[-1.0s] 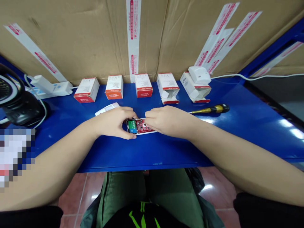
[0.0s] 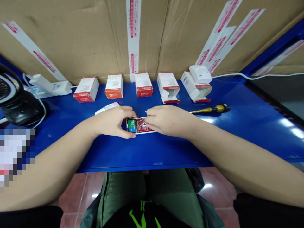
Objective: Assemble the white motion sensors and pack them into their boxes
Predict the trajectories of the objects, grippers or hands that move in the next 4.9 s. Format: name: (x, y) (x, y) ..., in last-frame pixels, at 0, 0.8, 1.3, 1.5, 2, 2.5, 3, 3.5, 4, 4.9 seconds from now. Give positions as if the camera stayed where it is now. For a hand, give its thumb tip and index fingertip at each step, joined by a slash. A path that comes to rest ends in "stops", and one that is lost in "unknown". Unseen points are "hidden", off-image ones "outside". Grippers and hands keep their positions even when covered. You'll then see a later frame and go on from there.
yellow and black screwdriver: (205, 111) (205, 111) (202, 111) (203, 112) (270, 58) (198, 26) (188, 36) (170, 38) hidden (179, 47)
left hand: (134, 136)/(137, 123) (134, 137)/(136, 124) (134, 137)/(137, 123) (134, 137)/(137, 123) (134, 137)/(139, 121) (140, 137)/(151, 122) (141, 137)/(150, 125) stops
right hand: (147, 124)/(150, 126) (147, 124)/(148, 127) (205, 113)/(198, 106) (218, 114)/(208, 111) outside/(263, 41) unknown

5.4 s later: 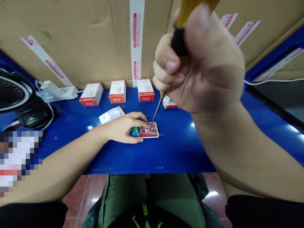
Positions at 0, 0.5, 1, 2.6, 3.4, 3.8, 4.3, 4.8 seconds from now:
white sensor front cover: (112, 115) (112, 115) (112, 115) (112, 115) (114, 116) (136, 121) (142, 123) (142, 125)
yellow and black screwdriver: (175, 60) (169, 59) (167, 68) (188, 96) hidden hidden (189, 121) (189, 121)
left hand: (143, 140)/(152, 129) (143, 140)/(152, 129) (143, 140)/(152, 130) (143, 139)/(153, 130) (116, 121)/(118, 108) (133, 129)/(141, 115) (141, 131)/(148, 118) (141, 132)/(149, 119)

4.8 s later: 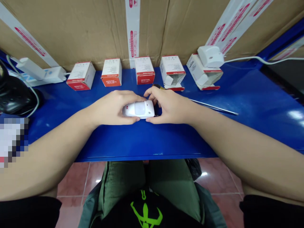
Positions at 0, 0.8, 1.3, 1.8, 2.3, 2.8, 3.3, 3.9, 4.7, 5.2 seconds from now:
white sensor base with red circuit board: (139, 117) (138, 114) (138, 106) (139, 103) (139, 104) (139, 90) (124, 96) (128, 100) (130, 100) (132, 97)
white sensor front cover: (139, 109) (137, 106) (137, 100) (138, 97) (139, 98) (138, 86) (125, 92) (128, 97) (129, 97) (131, 94)
tiny metal screw: hidden hidden hidden hidden hidden hidden (146, 100) (145, 102) (142, 96) (144, 91)
left hand: (137, 118)/(147, 103) (137, 119)/(145, 100) (135, 114)/(140, 97) (130, 112)/(139, 94) (140, 112)/(139, 89) (137, 83)/(138, 86) (128, 102)/(131, 80) (126, 108)/(135, 91) (131, 109)/(141, 87) (132, 106)/(141, 81)
right hand: (148, 120)/(143, 101) (145, 120)/(145, 102) (143, 114)/(141, 95) (142, 110)/(142, 89) (143, 99)/(142, 91) (135, 106)/(137, 87) (148, 99)/(146, 103) (145, 100)/(145, 103) (143, 97)/(141, 100) (145, 92)/(143, 96)

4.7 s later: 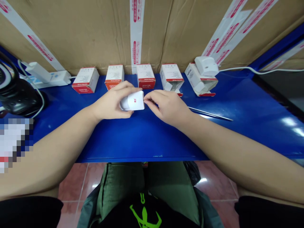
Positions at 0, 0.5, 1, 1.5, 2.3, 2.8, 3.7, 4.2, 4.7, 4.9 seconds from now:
white sensor base with red circuit board: (133, 104) (135, 101) (137, 101) (141, 102) (133, 111) stops
white sensor front cover: (133, 101) (135, 99) (137, 98) (140, 99) (133, 109) stops
yellow and black screwdriver: (192, 108) (192, 108) (192, 108) (192, 108) (174, 102) outside (197, 110) (193, 110) (193, 107) (191, 106)
tiny metal screw: (144, 100) (146, 96) (148, 94) hidden hidden hidden hidden hidden hidden hidden
left hand: (133, 112)/(143, 93) (134, 109)/(144, 87) (137, 109)/(145, 85) (140, 111)/(147, 87) (131, 114)/(144, 105) (129, 115)/(143, 106) (136, 116)/(139, 106) (137, 116)/(140, 109) (137, 116)/(142, 109) (137, 116)/(142, 108)
right hand: (145, 102)/(143, 105) (147, 97)/(145, 101) (149, 95)/(146, 99) (149, 93)/(148, 99) (165, 107)/(167, 104) unknown

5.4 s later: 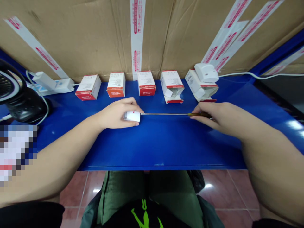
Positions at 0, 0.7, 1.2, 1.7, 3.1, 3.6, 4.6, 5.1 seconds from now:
white sensor base with red circuit board: (133, 118) (132, 118) (132, 118) (123, 102) (139, 117) stops
white sensor front cover: (133, 116) (132, 116) (132, 116) (123, 100) (139, 115) stops
yellow and black screwdriver: (192, 115) (189, 114) (191, 117) (164, 123) (155, 148) stops
clear plastic bag: hidden hidden hidden hidden hidden (173, 92) (147, 107) (146, 101)
left hand: (138, 124)/(143, 115) (138, 124)/(143, 116) (137, 123)/(142, 115) (133, 108)/(133, 95) (136, 119)/(144, 118) (143, 128)/(147, 119) (143, 116)/(143, 91) (136, 110)/(144, 93)
right hand: (189, 117)/(193, 118) (184, 116)/(188, 119) (182, 119)/(188, 122) (161, 125)/(164, 126) (174, 93)/(174, 95) (178, 90)/(175, 94) (164, 100)/(167, 105) (153, 110)/(154, 110)

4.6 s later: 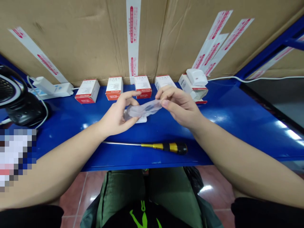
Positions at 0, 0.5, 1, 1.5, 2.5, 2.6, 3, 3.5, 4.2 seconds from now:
white sensor base with red circuit board: (140, 120) (140, 120) (140, 120) (140, 120) (140, 120) (140, 120) (140, 119) (140, 118) (170, 96)
white sensor front cover: (140, 119) (140, 119) (140, 119) (140, 119) (140, 119) (140, 119) (140, 117) (140, 116) (170, 102)
clear plastic bag: (144, 109) (143, 103) (144, 106) (149, 102) (146, 101) (146, 102) (142, 119) (130, 107) (133, 105)
left hand: (140, 117)/(139, 95) (134, 112)/(140, 96) (137, 118)/(140, 95) (138, 114)/(134, 90) (123, 90)/(122, 97) (124, 95)/(122, 89) (135, 127)/(150, 102) (130, 121)/(136, 92) (134, 118)/(134, 88)
right hand: (159, 103)/(161, 106) (149, 112)/(150, 111) (156, 117)/(149, 102) (156, 127)/(143, 89) (157, 131)/(143, 90) (153, 133)/(139, 95) (138, 142)/(126, 123) (137, 123)/(134, 108) (157, 116)/(158, 90)

